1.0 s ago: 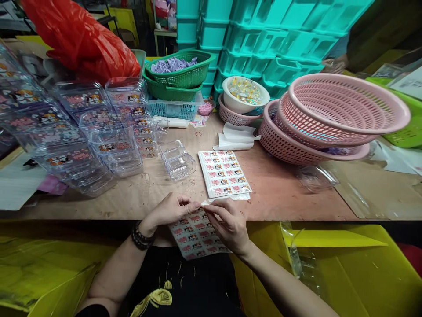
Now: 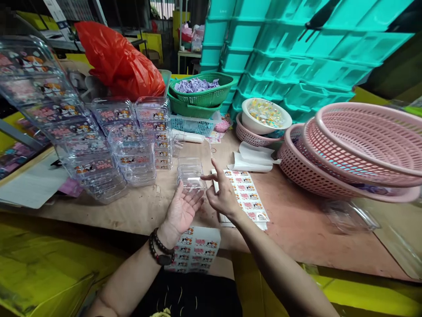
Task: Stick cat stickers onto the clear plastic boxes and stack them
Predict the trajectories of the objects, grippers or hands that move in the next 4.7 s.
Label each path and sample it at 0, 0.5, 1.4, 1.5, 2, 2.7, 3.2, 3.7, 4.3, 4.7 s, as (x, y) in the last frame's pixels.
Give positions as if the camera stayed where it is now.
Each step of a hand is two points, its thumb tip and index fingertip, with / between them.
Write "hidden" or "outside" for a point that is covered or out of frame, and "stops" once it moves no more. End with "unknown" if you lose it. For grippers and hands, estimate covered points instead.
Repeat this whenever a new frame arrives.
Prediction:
pair of clear plastic boxes: (193, 180) (194, 182) (199, 199) stops
left hand: (182, 182)/(192, 184) (185, 197)/(192, 191) (187, 206)/(193, 199) (187, 206)/(193, 198) (187, 206)/(195, 199) (187, 207)/(196, 199) (191, 203)/(196, 200) (191, 204)/(196, 202) (187, 252)/(180, 215) (196, 251)/(187, 251)
right hand: (208, 185)/(210, 155) (201, 185)/(205, 157) (205, 200)/(213, 204) (205, 200)/(213, 204) (204, 200)/(211, 203) (204, 199)/(211, 202) (201, 200)/(210, 202) (215, 192)/(220, 196) (215, 255)/(218, 244) (210, 255)/(211, 251)

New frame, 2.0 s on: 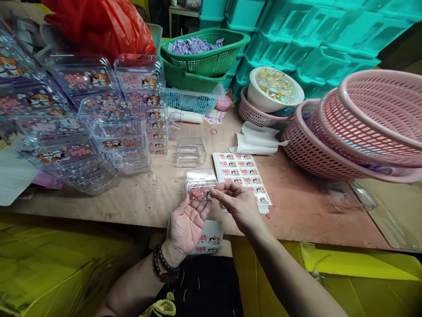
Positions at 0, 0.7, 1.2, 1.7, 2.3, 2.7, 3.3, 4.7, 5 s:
cat sticker sheet: (203, 238) (203, 238) (203, 238) (203, 238) (204, 241) (202, 247) (226, 265) (203, 234) (200, 240)
left hand: (188, 195)/(197, 187) (188, 195)/(198, 187) (193, 191)/(198, 188) (193, 192)/(199, 190) (190, 243)/(181, 205) (201, 244)/(190, 242) (209, 260)/(207, 251) (210, 229)/(198, 235) (195, 212)/(184, 209)
right hand: (209, 189)/(216, 191) (209, 188)/(216, 190) (206, 189)/(214, 190) (220, 179)/(225, 183) (221, 246)/(222, 233) (217, 249)/(218, 243) (216, 258)/(218, 255) (205, 256)/(189, 262) (246, 232)/(246, 229)

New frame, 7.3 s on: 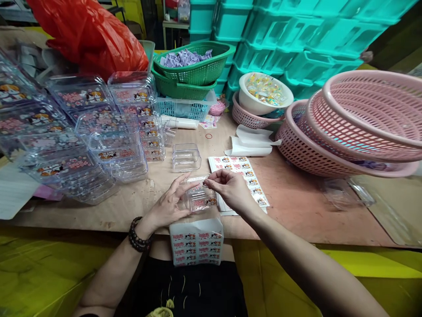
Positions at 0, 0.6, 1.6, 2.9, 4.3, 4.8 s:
pair of clear plastic boxes: (200, 195) (200, 194) (179, 188) (77, 37) (49, 48) (49, 48)
left hand: (188, 208)/(198, 183) (187, 207)/(197, 186) (175, 213)/(171, 177) (97, 196)/(151, 174) (172, 236)/(172, 205) (186, 219)/(176, 197)
right hand: (203, 180)/(209, 181) (207, 178)/(220, 170) (196, 203)/(193, 160) (76, 86)/(103, 54) (187, 211)/(185, 196) (213, 228)/(205, 201)

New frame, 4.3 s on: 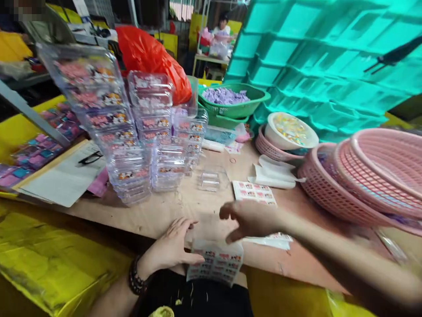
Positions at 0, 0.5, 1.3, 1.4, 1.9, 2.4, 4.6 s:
cat sticker sheet: (216, 262) (227, 272) (230, 257) (229, 257) (224, 241) (216, 245) (206, 287)
clear plastic box: (211, 183) (211, 183) (211, 183) (211, 183) (211, 183) (211, 183) (221, 211)
left hand: (200, 253)/(199, 222) (219, 239)/(203, 215) (235, 243)/(225, 240) (234, 241)/(223, 238) (223, 216)/(218, 217) (211, 217)/(208, 217) (206, 203)/(226, 212)
right hand: (223, 232)/(219, 217) (247, 255)/(235, 225) (251, 248)/(248, 247) (248, 244)/(247, 243) (245, 235)/(241, 235) (226, 182)/(224, 164) (236, 210)/(235, 212)

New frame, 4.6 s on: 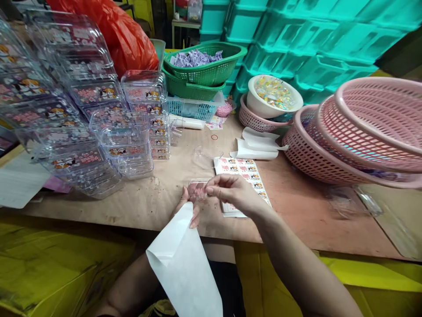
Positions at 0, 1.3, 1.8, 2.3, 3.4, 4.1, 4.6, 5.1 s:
cat sticker sheet: (185, 264) (187, 265) (178, 270) (191, 270) (215, 235) (156, 243) (186, 255) (175, 260)
clear plastic box: (199, 189) (201, 189) (196, 189) (173, 172) stops
clear plastic box: (203, 160) (203, 160) (203, 160) (203, 160) (203, 160) (204, 167) (208, 193) (209, 199)
left hand: (184, 184)/(206, 190) (188, 187)/(206, 193) (175, 187)/(191, 181) (167, 188)/(179, 191) (207, 208)/(205, 204) (178, 182)/(196, 190) (205, 191)/(199, 179) (198, 202)/(201, 179)
right hand: (204, 185)/(207, 187) (195, 189)/(202, 194) (196, 193)/(206, 170) (176, 179)/(181, 158) (217, 205)/(210, 210) (218, 164)/(216, 150) (236, 197)/(237, 192) (217, 198)/(223, 203)

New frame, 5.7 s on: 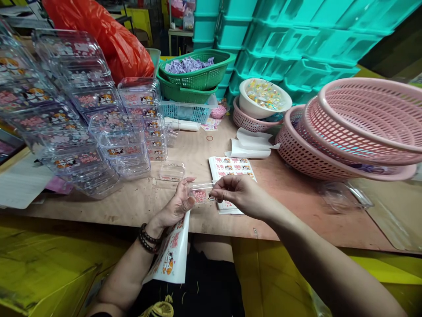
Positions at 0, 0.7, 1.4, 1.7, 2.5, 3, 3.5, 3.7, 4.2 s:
cat sticker sheet: (171, 252) (171, 268) (171, 238) (173, 242) (201, 245) (214, 256) (219, 240) (216, 235) (247, 238)
clear plastic box: (200, 194) (204, 198) (169, 165) stops
clear plastic box: hidden hidden hidden (173, 128) (202, 193) stops
left hand: (195, 196)/(196, 179) (193, 203)/(188, 178) (162, 178)/(168, 186) (178, 182)/(178, 189) (178, 186)/(174, 203) (202, 236)/(196, 221) (206, 217)/(200, 210) (198, 207)/(195, 212) (180, 190)/(180, 194)
right hand: (206, 190)/(214, 198) (202, 201)/(203, 180) (179, 135)/(184, 135) (165, 125)/(169, 128) (220, 213)/(219, 207) (226, 239)/(227, 236) (230, 228)/(232, 229) (233, 223)/(229, 218) (256, 217)/(247, 208)

